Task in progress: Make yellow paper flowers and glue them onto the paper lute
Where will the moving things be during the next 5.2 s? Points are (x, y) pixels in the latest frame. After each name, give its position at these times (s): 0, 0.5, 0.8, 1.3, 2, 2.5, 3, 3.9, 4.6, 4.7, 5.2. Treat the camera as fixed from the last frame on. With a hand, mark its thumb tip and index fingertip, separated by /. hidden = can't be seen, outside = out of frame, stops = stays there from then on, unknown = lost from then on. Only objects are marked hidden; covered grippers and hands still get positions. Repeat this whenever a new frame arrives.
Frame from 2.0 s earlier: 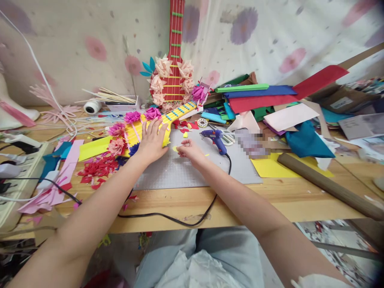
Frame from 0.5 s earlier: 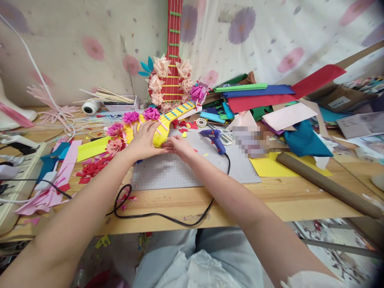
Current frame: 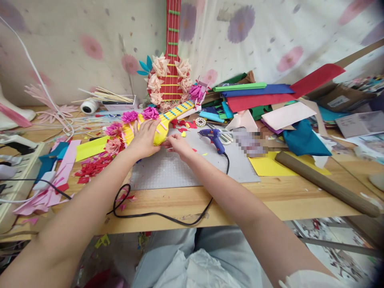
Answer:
small yellow paper petal: hidden hidden (191, 158) (191, 158) (191, 152) (192, 152) (189, 152) (189, 148) (185, 145) stops
left hand: (160, 146)/(162, 120) (157, 144)/(163, 121) (167, 134)/(173, 118) (186, 155)/(190, 147) (188, 151)/(188, 146) (189, 151)/(188, 146) (186, 154)/(189, 145) (191, 150)/(189, 146) (187, 145)/(181, 144) stops
right hand: (165, 138)/(168, 139) (175, 134)/(177, 134) (191, 145)/(193, 143) (194, 160)/(190, 154) (193, 150)/(192, 148) (196, 150)/(193, 147) (200, 147)/(197, 140) (201, 149)/(203, 147) (207, 139)/(210, 140) (204, 139)/(209, 141) (208, 147)/(211, 151)

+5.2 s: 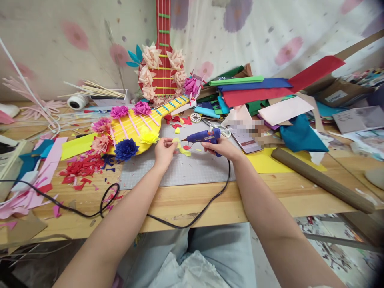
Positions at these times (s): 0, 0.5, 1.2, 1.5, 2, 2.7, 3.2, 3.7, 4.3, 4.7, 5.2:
blue hot glue gun: (205, 137) (203, 139) (203, 139) (203, 140) (206, 137) (206, 137) (211, 128) (209, 131) stops
small yellow paper petal: (176, 142) (176, 142) (177, 142) (177, 142) (179, 144) (179, 145) (180, 144) (180, 140) (172, 132) (174, 133) (168, 146)
left hand: (177, 142)/(173, 141) (177, 142)/(173, 141) (178, 142)/(173, 141) (178, 142)/(173, 142) (181, 144)/(175, 143) (183, 146)/(177, 144) (183, 146)/(178, 143) (179, 140)/(176, 140) (170, 135)/(167, 135) (134, 122)/(127, 118) (104, 114)/(92, 100)
right hand: (201, 144)/(204, 148) (199, 145)/(203, 148) (199, 146)/(204, 148) (199, 148)/(205, 149) (201, 144)/(209, 149) (201, 144)/(208, 149) (204, 133)/(207, 139) (205, 137)/(213, 135) (171, 136)/(175, 138) (173, 135)/(180, 136) (170, 147)/(173, 139)

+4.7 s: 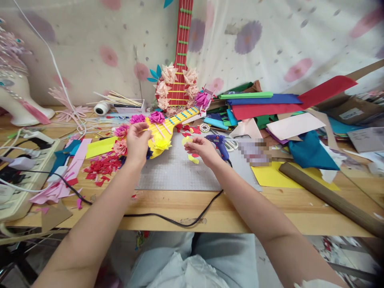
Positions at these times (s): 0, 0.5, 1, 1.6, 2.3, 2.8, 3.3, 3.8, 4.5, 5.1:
small yellow paper petal: (186, 142) (179, 152) (180, 150) (169, 151) (163, 150) hidden hidden hidden hidden hidden
left hand: (152, 129)/(147, 127) (128, 122)/(120, 110) (169, 153)/(171, 133) (165, 142)/(164, 125) (165, 143)/(164, 126) (167, 143)/(165, 126) (162, 155)/(162, 129) (161, 150)/(163, 128) (151, 149)/(154, 140) (154, 147)/(154, 144)
right hand: (185, 143)/(191, 144) (181, 154)/(184, 147) (182, 149)/(184, 143) (171, 151)/(174, 145) (164, 152)/(167, 149) (162, 149)/(165, 146) (166, 144)/(167, 145) (167, 143)/(168, 145) (161, 150)/(163, 151) (158, 153)/(167, 146)

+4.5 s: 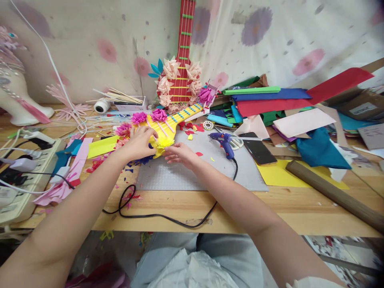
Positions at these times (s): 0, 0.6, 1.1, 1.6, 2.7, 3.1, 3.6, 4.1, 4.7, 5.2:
left hand: (154, 149)/(156, 139) (156, 146)/(156, 143) (160, 151)/(161, 137) (163, 149)/(166, 131) (162, 147)/(166, 129) (163, 148)/(166, 129) (168, 148)/(170, 130) (194, 159)/(198, 151) (186, 155)/(190, 149) (192, 160)/(196, 149)
right hand: (164, 149)/(166, 150) (161, 152)/(170, 144) (160, 150)/(169, 144) (168, 154)/(171, 144) (174, 149)/(178, 141) (175, 149)/(179, 140) (182, 154)/(184, 147) (241, 156)/(240, 154) (260, 152)/(258, 144) (224, 162)/(219, 162)

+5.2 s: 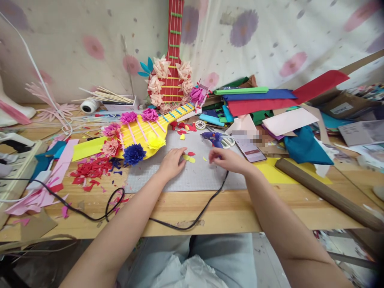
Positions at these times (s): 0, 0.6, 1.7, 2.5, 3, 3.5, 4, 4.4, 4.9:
small yellow paper petal: (188, 158) (184, 157) (183, 154) (185, 155) (185, 153) (184, 151) (185, 153) (182, 151) (182, 150)
left hand: (184, 161)/(188, 150) (181, 158)/(184, 149) (184, 152)/(179, 148) (186, 154)/(182, 149) (186, 158)/(186, 151) (189, 154)/(185, 149) (187, 155)/(186, 151) (184, 150)/(183, 152) (183, 150)/(181, 148)
right hand: (215, 161)/(211, 161) (187, 158)/(186, 153) (187, 157)/(184, 151) (191, 155)/(191, 148) (191, 156)/(189, 147) (190, 156)/(186, 148) (190, 154)/(188, 145) (193, 155)/(194, 149) (208, 145)/(215, 142)

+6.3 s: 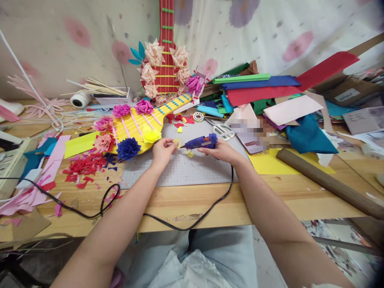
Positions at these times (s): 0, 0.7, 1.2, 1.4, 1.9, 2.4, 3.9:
blue hot glue gun: (203, 142) (205, 140) (203, 141) (202, 143) (206, 138) (206, 138) (212, 135)
right hand: (198, 150)/(201, 149) (199, 147)/(201, 148) (198, 149)/(200, 149) (197, 151)/(200, 149) (200, 146)/(204, 148) (200, 146)/(204, 147) (205, 141)/(210, 146)

